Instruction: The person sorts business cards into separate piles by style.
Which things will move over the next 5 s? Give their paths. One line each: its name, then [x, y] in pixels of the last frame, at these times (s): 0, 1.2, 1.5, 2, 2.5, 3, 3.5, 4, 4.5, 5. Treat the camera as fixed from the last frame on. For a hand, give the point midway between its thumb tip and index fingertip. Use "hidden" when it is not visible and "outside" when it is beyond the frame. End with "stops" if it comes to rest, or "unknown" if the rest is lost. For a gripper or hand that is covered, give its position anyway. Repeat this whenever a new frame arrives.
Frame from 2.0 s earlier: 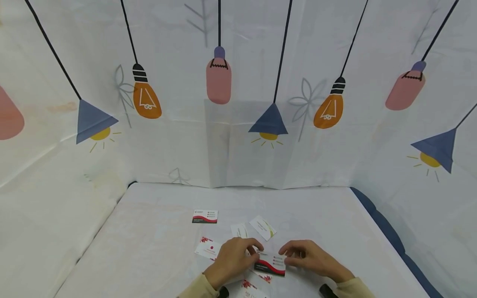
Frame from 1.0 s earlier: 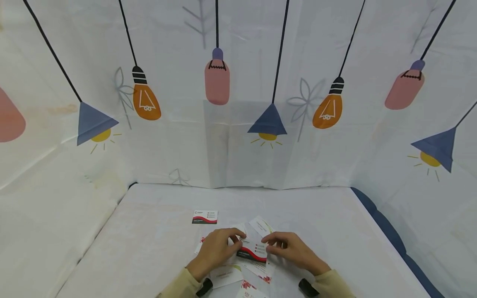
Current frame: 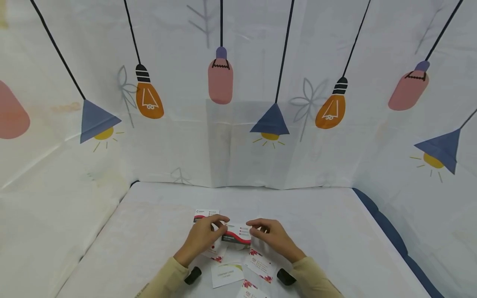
business card with red and black wave: [237, 233] [215, 220] [211, 217] [207, 212] [205, 214] stops
left hand: [228, 227] [206, 216] [203, 212] [198, 207] [196, 210] [196, 212] [197, 213] [196, 211] [197, 212] [198, 221]
right hand: [249, 230] [226, 219] [222, 215] [217, 209] [215, 211] [215, 212] [215, 213] [217, 212] [218, 214] [219, 225]

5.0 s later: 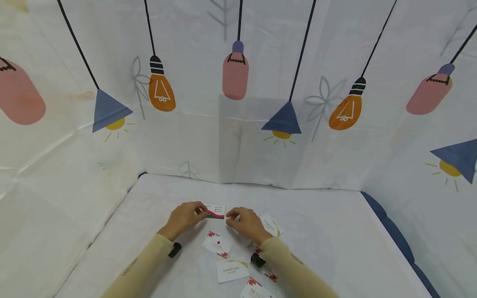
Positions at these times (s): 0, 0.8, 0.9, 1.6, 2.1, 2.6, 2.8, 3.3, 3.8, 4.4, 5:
white business card with red flowers and round logo: [218, 244] [218, 244] [218, 244] [219, 244] [218, 244] [218, 244] [218, 244] [218, 244] [219, 243] [225, 234] [232, 222]
left hand: [206, 216] [210, 239] [210, 240] [210, 244] [210, 244] [210, 243] [209, 242] [209, 239] [210, 238] [215, 230] [223, 220]
right hand: [227, 222] [227, 245] [228, 245] [226, 251] [227, 253] [227, 252] [226, 251] [227, 247] [229, 245] [235, 236] [242, 222]

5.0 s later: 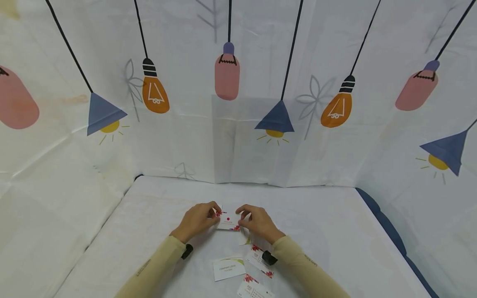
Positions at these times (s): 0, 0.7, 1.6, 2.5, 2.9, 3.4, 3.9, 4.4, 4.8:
white business card with red flowers and round logo: [228, 220] [236, 210] [241, 208] stops
left hand: [219, 218] [227, 207] [233, 206] [233, 209] [233, 210] [232, 207] [232, 208] [242, 219] [250, 234]
right hand: [238, 221] [244, 210] [250, 209] [251, 211] [251, 212] [251, 211] [253, 213] [257, 224] [260, 238]

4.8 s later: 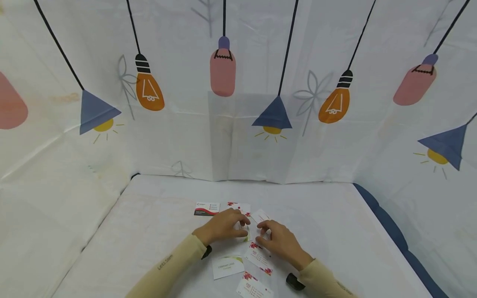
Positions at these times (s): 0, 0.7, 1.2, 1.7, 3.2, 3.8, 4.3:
white business card with red flowers and text: [259, 258] [259, 258] [262, 258] [263, 259] [263, 258] [263, 256] [260, 248]
left hand: [248, 232] [255, 245] [256, 254] [257, 257] [256, 252] [255, 250] [253, 245]
right hand: [258, 237] [265, 254] [270, 264] [269, 269] [271, 265] [273, 260] [271, 252]

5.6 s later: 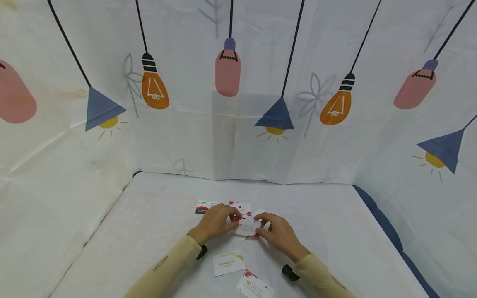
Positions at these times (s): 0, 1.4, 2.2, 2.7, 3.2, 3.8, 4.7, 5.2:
white business card with red flowers and text: [248, 226] [241, 209] stops
left hand: [240, 224] [233, 206] [233, 201] [233, 202] [232, 204] [233, 204] [231, 205] [229, 208]
right hand: [256, 228] [248, 209] [247, 204] [248, 205] [247, 207] [249, 207] [249, 207] [249, 211]

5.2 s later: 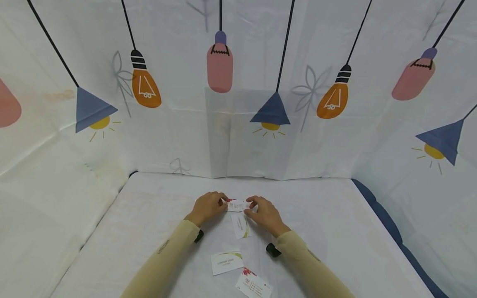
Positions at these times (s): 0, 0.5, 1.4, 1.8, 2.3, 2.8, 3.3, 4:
left hand: [226, 206] [233, 216] [244, 242] [248, 256] [251, 273] [250, 280] [250, 282] [249, 283]
right hand: [246, 209] [248, 217] [260, 241] [261, 253] [264, 266] [264, 283] [263, 293] [265, 297]

